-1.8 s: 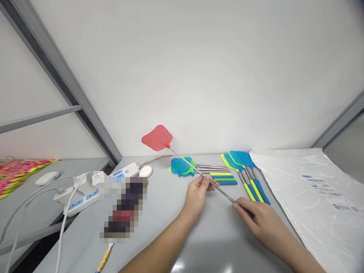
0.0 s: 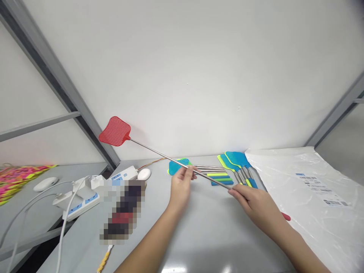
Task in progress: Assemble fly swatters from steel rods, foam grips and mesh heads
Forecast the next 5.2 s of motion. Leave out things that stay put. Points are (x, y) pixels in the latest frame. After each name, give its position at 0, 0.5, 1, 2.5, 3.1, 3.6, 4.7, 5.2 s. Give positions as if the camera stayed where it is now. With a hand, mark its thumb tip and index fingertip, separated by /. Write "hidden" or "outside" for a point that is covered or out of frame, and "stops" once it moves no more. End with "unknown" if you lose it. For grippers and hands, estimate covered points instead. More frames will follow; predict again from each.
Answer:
red fly swatter: (193, 171) (181, 169) (178, 162) (185, 165) (188, 163) (193, 166) (221, 162) (249, 169)
left hand: (191, 167)/(197, 170) (204, 175)/(208, 175) (186, 164)/(190, 166) (161, 156)/(171, 153) (175, 161)/(182, 159) (186, 164)/(192, 165) (163, 163)/(169, 164) (185, 168)/(189, 168)
right hand: (233, 191)/(235, 198) (239, 189)/(239, 194) (251, 189)/(249, 194) (279, 191)/(280, 196) (245, 161)/(236, 157) (240, 163)/(235, 161) (246, 160)/(244, 160) (236, 171)/(233, 168)

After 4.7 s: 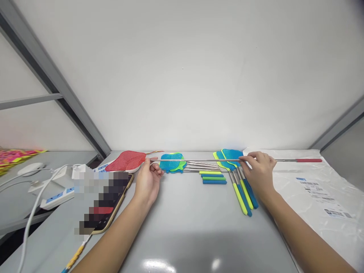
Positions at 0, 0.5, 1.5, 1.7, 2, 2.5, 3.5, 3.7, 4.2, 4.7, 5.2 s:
red fly swatter: (213, 160) (243, 170) (255, 178) (257, 178) (256, 178) (246, 180) (214, 175) (218, 176) (224, 180) (228, 178) (232, 183)
left hand: (149, 156)/(157, 158) (173, 164)/(179, 164) (180, 169)/(178, 178) (183, 171)/(186, 176) (182, 171)/(188, 175) (185, 173)/(189, 176) (152, 157)/(157, 158) (158, 158)/(163, 159) (182, 169)/(188, 170) (168, 162)/(170, 164) (177, 168)/(181, 168)
right hand: (242, 159)/(240, 159) (229, 171)/(226, 167) (221, 173)/(220, 173) (217, 174)/(217, 175) (217, 174)/(216, 175) (213, 178)/(211, 177) (220, 178)/(220, 176) (222, 178)/(222, 176) (217, 181)/(217, 181) (222, 179)/(221, 176) (217, 182)/(217, 181)

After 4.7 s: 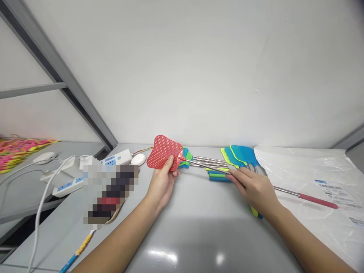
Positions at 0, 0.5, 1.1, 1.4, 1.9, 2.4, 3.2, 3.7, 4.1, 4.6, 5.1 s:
red fly swatter: (239, 177) (243, 183) (208, 169) (197, 165) (196, 165) (190, 163) (202, 172) (205, 179) (184, 166) (188, 169) (192, 157)
left hand: (173, 157)/(175, 159) (182, 164)/(187, 163) (168, 154)/(174, 156) (157, 149)/(161, 150) (149, 146)/(153, 148) (139, 145)/(145, 146) (180, 160)/(184, 165) (198, 173)/(206, 175) (169, 157)/(179, 160) (181, 162)/(189, 166) (199, 170)/(205, 171)
right hand: (230, 177)/(229, 174) (225, 180)/(225, 179) (226, 177)/(225, 174) (227, 177)/(227, 176) (228, 178)/(228, 176) (230, 176)/(233, 177) (221, 181)/(226, 186) (213, 185)/(218, 188) (222, 184)/(221, 184) (210, 198)/(216, 202) (207, 205)/(215, 204)

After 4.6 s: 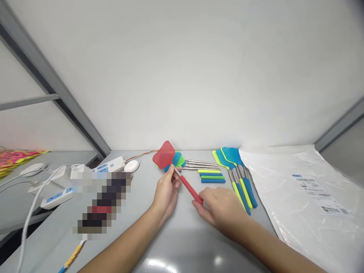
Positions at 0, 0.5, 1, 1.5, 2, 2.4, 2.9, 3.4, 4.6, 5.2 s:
red fly swatter: (178, 173) (184, 161) (226, 164) (235, 167) (231, 170) (229, 174) stops
blue mesh swatter head: (175, 159) (175, 159) (175, 159) (175, 159) (175, 159) (175, 159) (166, 162) (159, 168) (162, 190) (159, 188)
blue foam grip: (213, 181) (213, 181) (213, 181) (213, 181) (213, 181) (213, 181) (209, 182) (209, 188) (210, 191) (210, 191)
steel rod: hidden hidden hidden hidden hidden hidden hidden hidden (197, 160) (206, 156)
left hand: (172, 166)/(180, 170) (189, 173)/(195, 174) (207, 177)/(213, 180) (193, 193)/(200, 192) (191, 191)/(197, 192) (178, 179)/(182, 174) (169, 174)/(170, 162) (169, 179)/(168, 174) (196, 204)/(194, 192) (187, 195)/(182, 188)
right hand: (199, 199)/(205, 202) (198, 207)/(206, 205) (230, 185)/(236, 197) (241, 180)/(245, 194) (237, 180)/(243, 188) (216, 183)/(216, 184) (216, 182)/(215, 185) (210, 188)/(212, 189) (203, 160)/(205, 162) (216, 166)/(215, 168)

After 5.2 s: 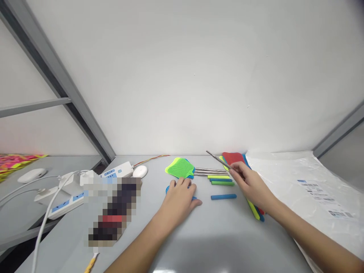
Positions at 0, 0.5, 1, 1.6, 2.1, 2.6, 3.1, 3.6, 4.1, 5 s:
blue mesh swatter head: (177, 193) (175, 199) (180, 194) (176, 199) (170, 198) stops
blue foam grip: (224, 197) (224, 197) (224, 197) (224, 197) (224, 197) (224, 197) (224, 197) (224, 196) (223, 209) (229, 215)
steel rod: (220, 161) (223, 199) (218, 208) (211, 212) (215, 200) (215, 202) (215, 204) (207, 198) (195, 190) (201, 197)
left hand: (202, 201)/(196, 194) (211, 211)/(206, 204) (203, 211)/(196, 202) (196, 214)/(194, 200) (204, 191)/(203, 194) (204, 191)/(204, 203) (220, 208)/(219, 197) (209, 200)/(202, 201) (201, 192)/(193, 196) (200, 187)/(192, 199)
right hand: (232, 171)/(230, 173) (234, 208)/(230, 209) (229, 215)/(227, 217) (226, 219)/(224, 219) (232, 215)/(228, 215) (234, 218)/(228, 216) (229, 216)/(222, 212) (225, 210)/(225, 192) (225, 211)/(224, 211) (227, 216)/(226, 215)

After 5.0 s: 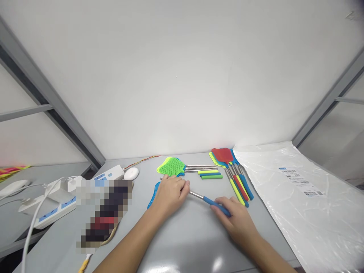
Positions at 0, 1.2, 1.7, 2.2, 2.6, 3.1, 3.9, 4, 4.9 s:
blue foam grip: (216, 206) (216, 208) (220, 201) (209, 195) (211, 193) (210, 200) (211, 197) (210, 197) (207, 195)
steel rod: (189, 192) (191, 194) (197, 179) (202, 175) (201, 169) (198, 174) (199, 173) (199, 173) (204, 174)
left hand: (189, 182)/(182, 195) (204, 200)/(207, 196) (181, 178)/(186, 181) (201, 167)/(210, 175) (201, 161)/(210, 166) (195, 164)/(205, 170) (200, 164)/(209, 173) (200, 164)/(209, 173) (211, 172)/(213, 181)
right hand: (214, 206)/(214, 206) (212, 208)/(213, 211) (220, 205)/(215, 201) (213, 203)/(210, 199) (213, 204)/(217, 209) (213, 210)/(219, 219) (210, 204)/(214, 210) (207, 203)/(212, 207) (207, 203)/(208, 200)

